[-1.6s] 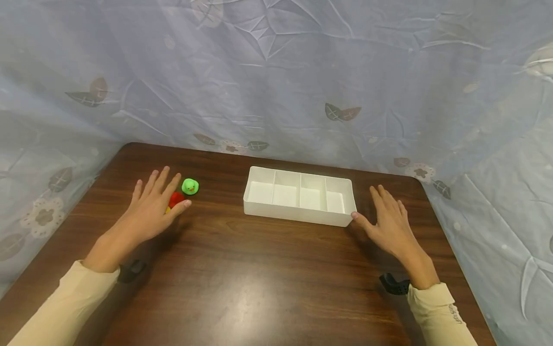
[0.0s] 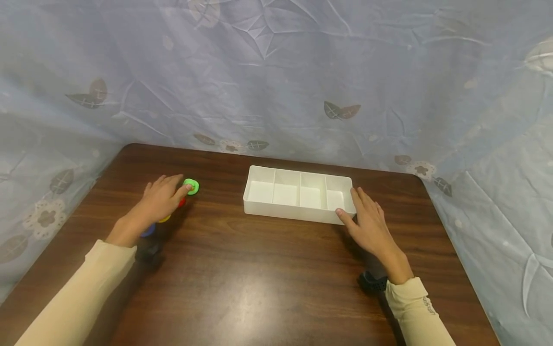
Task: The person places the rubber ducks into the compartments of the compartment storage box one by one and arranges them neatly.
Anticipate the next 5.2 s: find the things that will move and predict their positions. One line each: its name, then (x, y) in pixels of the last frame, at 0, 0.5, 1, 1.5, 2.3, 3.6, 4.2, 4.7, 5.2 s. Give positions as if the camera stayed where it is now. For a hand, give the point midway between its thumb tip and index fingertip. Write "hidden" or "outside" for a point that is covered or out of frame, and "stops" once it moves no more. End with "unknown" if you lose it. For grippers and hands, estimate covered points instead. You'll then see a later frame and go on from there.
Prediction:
green rubber duck: (191, 186) (191, 186) (191, 187) (192, 188) (191, 187) (218, 177) (242, 169) (272, 164) (294, 171)
left hand: (188, 179) (194, 180) (197, 181) (197, 185) (194, 186) (220, 176) (243, 169) (275, 166) (296, 173)

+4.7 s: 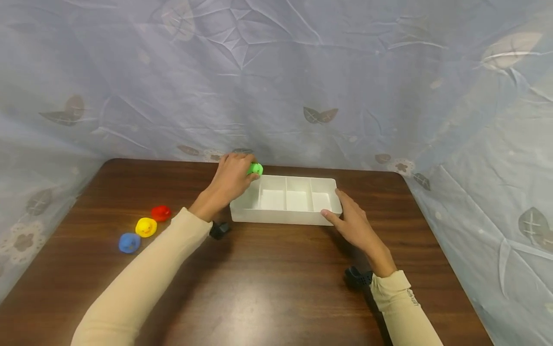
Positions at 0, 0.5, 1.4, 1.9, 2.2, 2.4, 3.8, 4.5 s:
green rubber duck: (256, 170) (277, 175) (308, 186) (321, 192) (325, 196) (325, 196) (326, 203) (322, 200)
left hand: (259, 171) (280, 177) (311, 188) (322, 194) stops

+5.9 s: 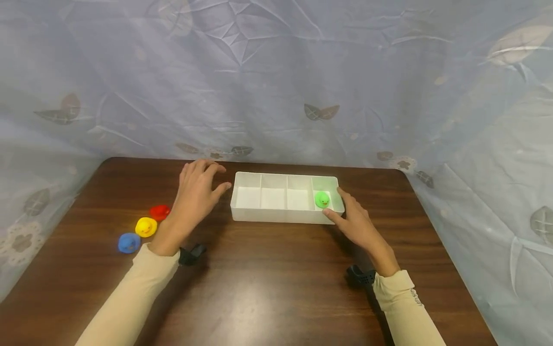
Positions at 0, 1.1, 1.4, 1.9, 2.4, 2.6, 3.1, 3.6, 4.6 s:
red rubber duck: (160, 213) (160, 213) (160, 213) (160, 213) (160, 211) (161, 211) (164, 209) (171, 200) (210, 186)
left hand: (228, 178) (162, 202) (160, 207) (161, 210) (164, 211) (164, 213) (168, 211) (172, 202) (211, 186)

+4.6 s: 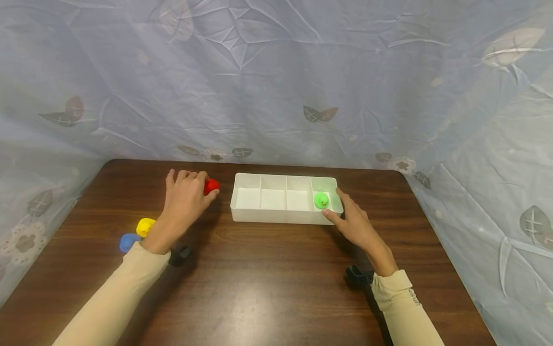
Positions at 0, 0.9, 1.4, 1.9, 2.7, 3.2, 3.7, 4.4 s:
red rubber duck: (211, 186) (248, 173) (275, 176) (287, 184) (299, 191) (302, 195) (301, 200) (298, 201)
left hand: (211, 187) (250, 173) (276, 178) (286, 186) (298, 193) stops

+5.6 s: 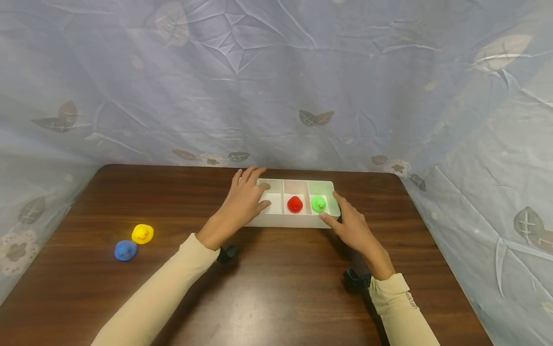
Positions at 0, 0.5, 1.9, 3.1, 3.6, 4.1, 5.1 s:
yellow rubber duck: (143, 234) (143, 234) hidden (143, 232) (144, 231) (146, 226) (179, 210)
left hand: (270, 196) (254, 196) (182, 207) (148, 228) (146, 227) (149, 226) (182, 209)

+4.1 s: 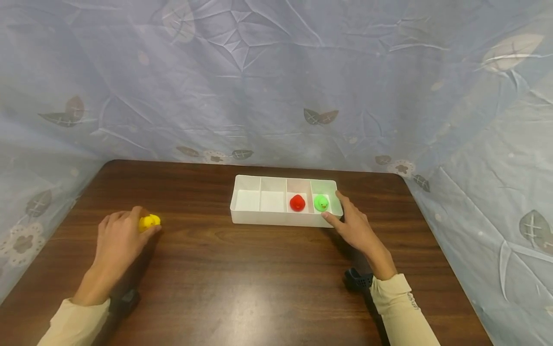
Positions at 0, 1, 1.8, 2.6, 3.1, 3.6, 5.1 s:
yellow rubber duck: (150, 222) (182, 206) (202, 197) (232, 189) (254, 194) (263, 193) (276, 196)
left hand: (153, 221) (186, 205) (205, 197) (236, 189) (256, 195) (266, 195) (277, 196)

